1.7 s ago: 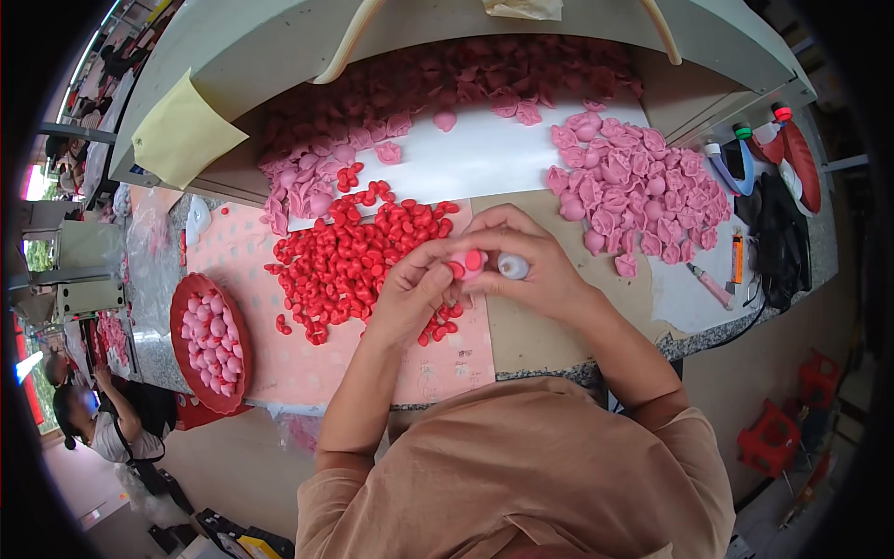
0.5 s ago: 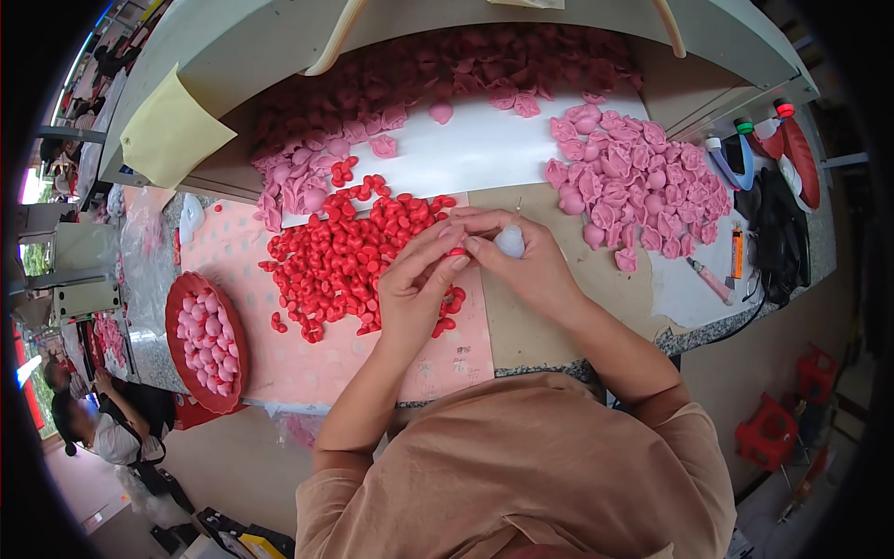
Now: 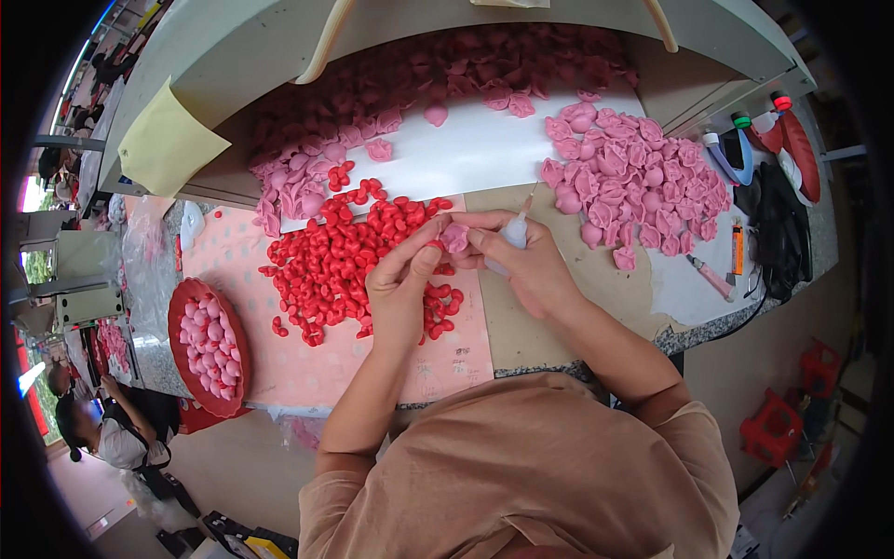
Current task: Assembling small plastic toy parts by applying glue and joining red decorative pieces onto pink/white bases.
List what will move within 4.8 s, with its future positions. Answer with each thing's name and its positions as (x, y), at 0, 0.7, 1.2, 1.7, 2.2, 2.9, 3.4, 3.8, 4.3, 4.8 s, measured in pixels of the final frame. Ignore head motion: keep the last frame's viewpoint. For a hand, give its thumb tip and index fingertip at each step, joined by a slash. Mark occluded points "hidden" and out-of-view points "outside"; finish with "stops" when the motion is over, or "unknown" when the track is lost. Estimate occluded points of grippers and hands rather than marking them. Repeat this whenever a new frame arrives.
small translucent glue bottle: (510, 238) (536, 222) (543, 212) (530, 222) (550, 221) (537, 237) (537, 232) (540, 218) (517, 257) (515, 260)
pink shell with red piece attached: (444, 242) (420, 233) (417, 229) (410, 227) (423, 231) (451, 245) (437, 236) (428, 233) (460, 250) (463, 255)
plain pink half shell: (458, 238) (487, 214) (501, 216) (501, 216) (511, 216) (487, 238) (489, 228) (501, 206) stops
left hand: (437, 251)/(437, 223) (391, 232)/(422, 208) (380, 230)/(414, 203) (378, 229)/(414, 205) (390, 233)/(423, 208) (418, 241)/(452, 219) (409, 235)/(440, 216) (397, 234)/(421, 212) (428, 243)/(456, 226) (437, 252)/(452, 232)
right hand: (477, 236)/(458, 222) (497, 228)/(487, 196) (516, 214)/(519, 193) (512, 231)/(514, 194) (524, 234)/(521, 199) (500, 260)/(489, 217) (501, 248)/(492, 208) (513, 225)/(507, 186) (475, 283)/(462, 224) (477, 281)/(463, 231)

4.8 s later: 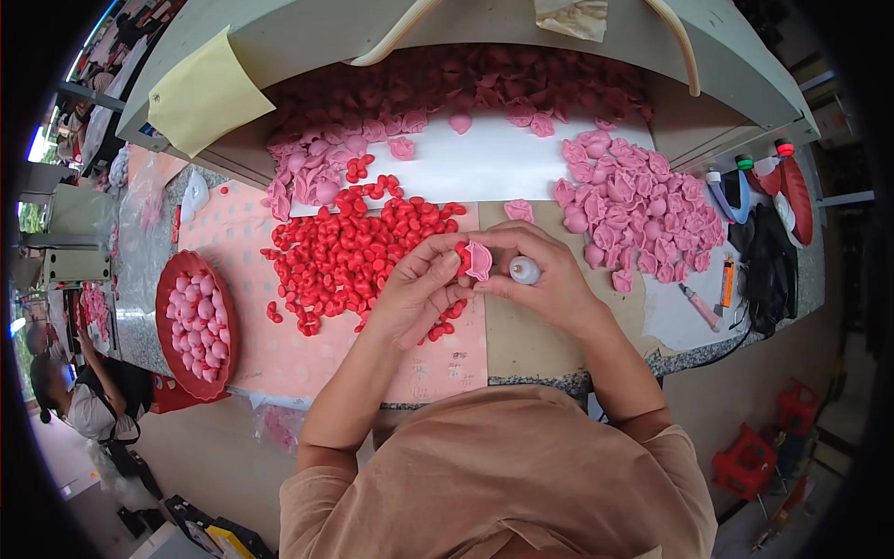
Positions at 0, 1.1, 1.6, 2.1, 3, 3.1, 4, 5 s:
small translucent glue bottle: (524, 270) (525, 272) (569, 226) (539, 227) (562, 233) (564, 230) (549, 246) (543, 250)
pink shell with red piece attached: (474, 260) (475, 262) (444, 240) (421, 232) (458, 248) (459, 248) (467, 253) (470, 255)
left hand: (448, 254)/(464, 238) (451, 257)/(461, 244) (418, 241)/(433, 223) (387, 227)/(422, 208) (432, 240)/(462, 218) (432, 239)/(462, 218) (441, 243)/(468, 230) (443, 244)/(471, 232)
right hand: (485, 286)/(478, 237) (483, 286)/(478, 241) (536, 228)/(532, 198) (528, 231)/(530, 187) (533, 251)/(540, 222) (534, 251)/(543, 219) (530, 252)/(549, 231) (521, 258)/(541, 237)

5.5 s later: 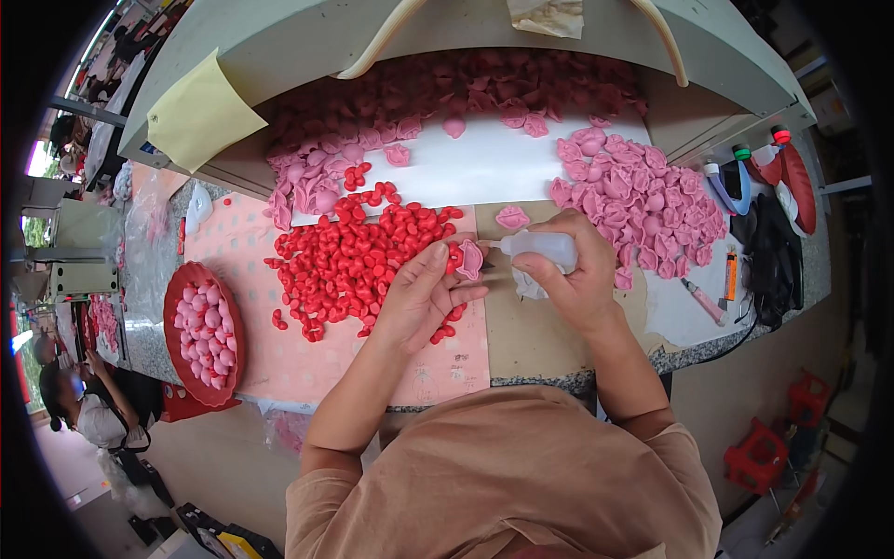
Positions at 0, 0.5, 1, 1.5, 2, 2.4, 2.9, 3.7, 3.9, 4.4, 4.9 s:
pink shell with red piece attached: (465, 259) (466, 257) (463, 253) (462, 249) (458, 241) (457, 238) (458, 238) (458, 238) stops
left hand: (437, 246)/(468, 236) (438, 246)/(466, 236) (436, 246)/(461, 230) (438, 250)/(455, 225) (433, 247)/(450, 218) (432, 245)/(447, 217) (433, 245)/(446, 217) (436, 246)/(448, 217) (436, 248)/(448, 216) (436, 246)/(448, 216) (442, 249)/(454, 221)
right hand: (517, 260)/(537, 233) (514, 260)/(534, 233) (510, 266)/(533, 238) (508, 268)/(534, 237) (507, 269)/(533, 239) (512, 267)/(535, 239) (510, 267)/(533, 241) (504, 272)/(527, 241) (500, 275)/(523, 244) (516, 263)/(539, 237) (510, 268)/(529, 241)

